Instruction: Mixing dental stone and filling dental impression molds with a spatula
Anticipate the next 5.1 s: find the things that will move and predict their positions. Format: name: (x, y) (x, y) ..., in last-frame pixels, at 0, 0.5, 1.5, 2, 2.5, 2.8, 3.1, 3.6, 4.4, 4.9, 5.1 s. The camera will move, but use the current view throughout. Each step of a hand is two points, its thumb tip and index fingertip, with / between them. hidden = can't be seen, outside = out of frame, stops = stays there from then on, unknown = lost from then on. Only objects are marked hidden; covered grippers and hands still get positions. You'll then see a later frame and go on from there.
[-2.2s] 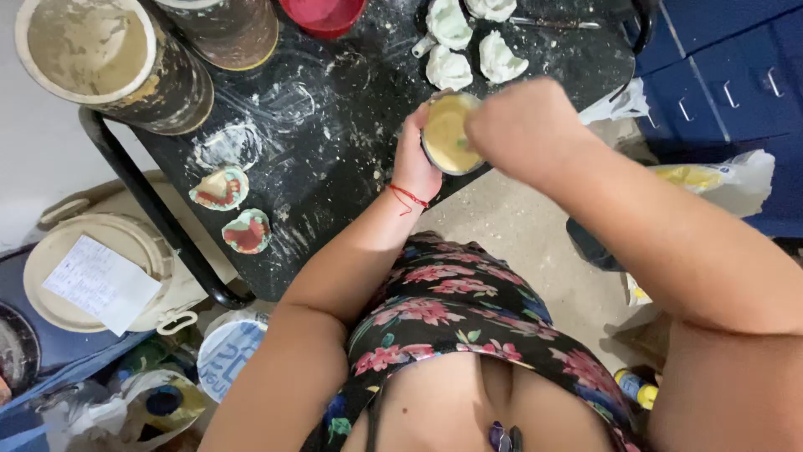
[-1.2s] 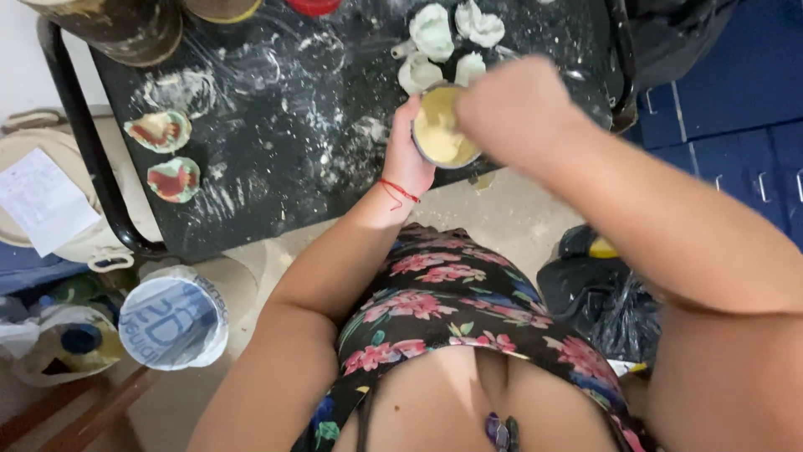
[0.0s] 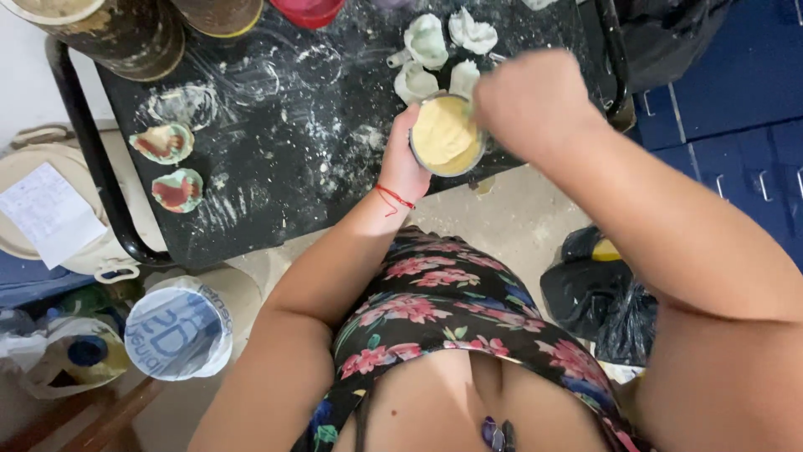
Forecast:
small mixing bowl of yellow dental stone: (448, 134) (443, 139) (438, 134) (423, 138) (429, 152) stops
green plastic spatula: (472, 113) (454, 119) (468, 145) (479, 162) (500, 132) (544, 130) (573, 134) (593, 121) (578, 78) (566, 105) (564, 106)
pale green-white dental impression mold: (472, 31) (472, 31) (472, 31) (472, 31) (472, 31) (472, 31) (472, 31) (484, 45) (482, 108) (476, 141) (474, 147)
left hand: (413, 108)/(446, 99) (408, 111)/(442, 105) (405, 95)/(432, 92) (392, 109)/(413, 91) (404, 168)/(396, 128) (421, 77)/(420, 38) (494, 53)/(464, 7) (502, 51)/(470, 14) (493, 133)/(497, 41) (495, 177)/(488, 84) (496, 181)/(487, 91)
right hand: (505, 111)/(524, 122) (449, 123)/(493, 114) (494, 154)/(494, 161) (494, 153)/(448, 179) (494, 149)/(473, 146) (531, 148)/(511, 140) (552, 159)/(533, 148) (565, 145)/(565, 141) (527, 135)/(539, 119) (495, 165)/(529, 154) (493, 169)/(528, 157)

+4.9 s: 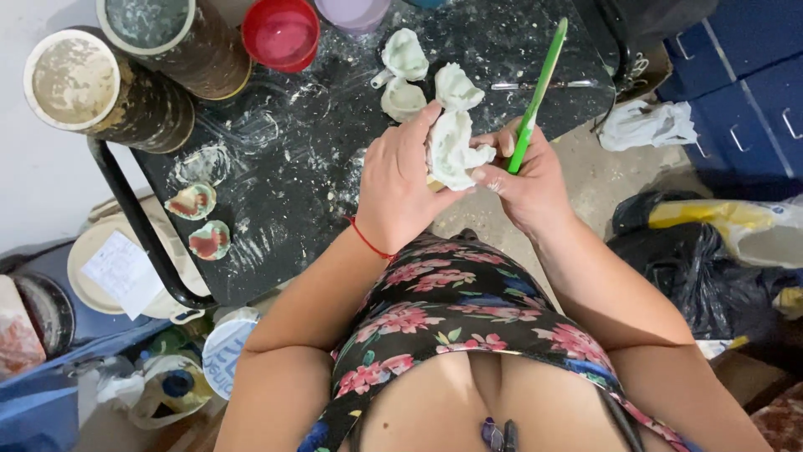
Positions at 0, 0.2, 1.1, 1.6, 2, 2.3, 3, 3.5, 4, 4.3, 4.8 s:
green plastic spatula: (537, 97) (534, 99) (471, 172) (457, 186) (476, 166) (458, 180) (458, 188) (478, 192) (481, 166) (455, 159) (455, 156)
pale green-white dental impression mold: (455, 149) (454, 155) (366, 188) (379, 172) (379, 174) (407, 162) (412, 158) (412, 158) (401, 173) (412, 182) (413, 189)
left hand: (473, 185)/(435, 103) (473, 189)/(436, 110) (386, 214)/(347, 167) (389, 189)/(367, 160) (403, 201)/(347, 144) (432, 186)/(373, 136) (434, 189)/(379, 133) (429, 189)/(381, 129) (420, 202)/(374, 148) (426, 207)/(387, 156) (429, 215)/(387, 161)
right hand: (476, 170)/(511, 153) (474, 175)/(509, 156) (479, 175)/(484, 166) (470, 189)/(470, 180) (510, 166)/(498, 161) (485, 195)/(485, 179) (479, 205)/(479, 193) (500, 212)/(497, 194) (484, 174)/(491, 163) (459, 152)/(461, 156) (460, 149)/(462, 150)

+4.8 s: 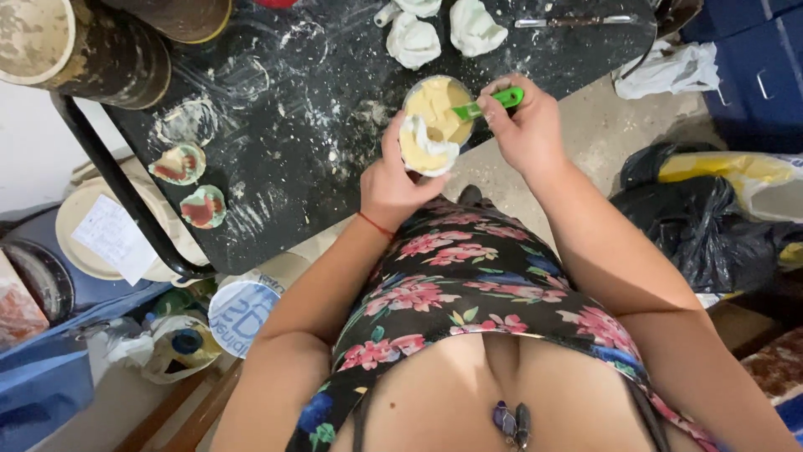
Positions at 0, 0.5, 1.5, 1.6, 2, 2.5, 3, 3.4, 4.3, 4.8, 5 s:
left hand: (446, 177)/(399, 114) (448, 179)/(404, 117) (446, 170)/(399, 111) (448, 173)/(402, 111) (447, 167)/(401, 109) (448, 168)/(403, 109) (449, 169)/(403, 110) (445, 161)/(399, 105) stops

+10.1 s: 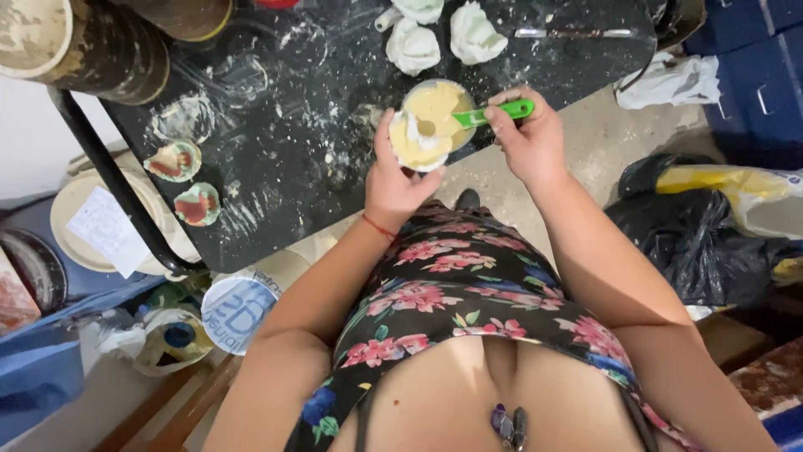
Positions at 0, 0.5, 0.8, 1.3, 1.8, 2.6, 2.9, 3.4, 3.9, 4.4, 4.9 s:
green plastic spatula: (484, 116) (482, 116) (484, 117) (482, 117) (483, 114) (483, 115) (483, 116) (484, 116) (475, 132) (482, 135) (506, 126)
pale green-white dental impression mold: (418, 143) (418, 143) (418, 143) (419, 146) (417, 141) (418, 141) (419, 143) (419, 141) (395, 139) (393, 135) (401, 133)
left hand: (439, 170)/(389, 113) (437, 171)/(390, 114) (439, 171)/(387, 113) (444, 172)/(392, 112) (434, 169)/(387, 113) (437, 170)/(385, 111) (438, 171)/(386, 112) (439, 168)/(387, 110) (420, 165)/(366, 107) (418, 162)/(366, 105) (425, 164)/(366, 97)
right hand: (491, 110)/(493, 109) (490, 112)/(493, 110) (492, 111)/(497, 103) (490, 111)/(494, 105) (490, 110)/(494, 110) (491, 108)/(497, 104) (492, 108)/(496, 104) (494, 112)/(501, 106) (474, 142)/(473, 129) (508, 119)/(499, 120) (546, 121)/(546, 113)

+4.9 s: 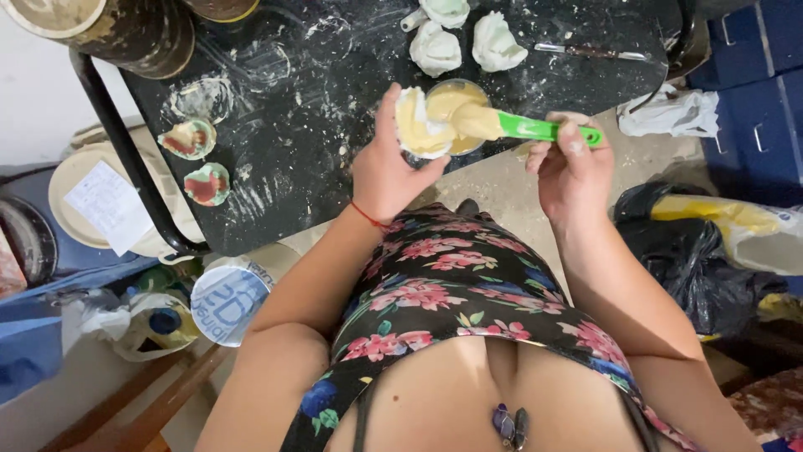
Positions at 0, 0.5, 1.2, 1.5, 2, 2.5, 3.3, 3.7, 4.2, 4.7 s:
green plastic spatula: (524, 128) (500, 164) (528, 168) (540, 161) (497, 141) (487, 149) (496, 152) (507, 142) (519, 155) (538, 138)
pale green-white dental impression mold: (423, 124) (438, 132) (441, 129) (438, 127) (400, 123) (403, 126) (450, 121) (452, 124) (457, 132) (465, 135)
left hand: (443, 157)/(393, 86) (464, 164)/(414, 91) (466, 166)/(413, 87) (464, 164)/(411, 86) (426, 151)/(372, 92) (428, 151)/(379, 97) (484, 157)/(422, 84) (475, 163)/(426, 88) (479, 166)/(433, 84) (488, 172)/(442, 85)
right hand: (565, 126)/(564, 119) (511, 185)/(516, 169) (542, 190)/(543, 167) (557, 183)/(559, 160) (505, 156)/(510, 145) (516, 151)/(508, 143) (506, 171)/(511, 163) (518, 156)/(519, 148) (527, 164)/(532, 162) (547, 147)/(549, 150)

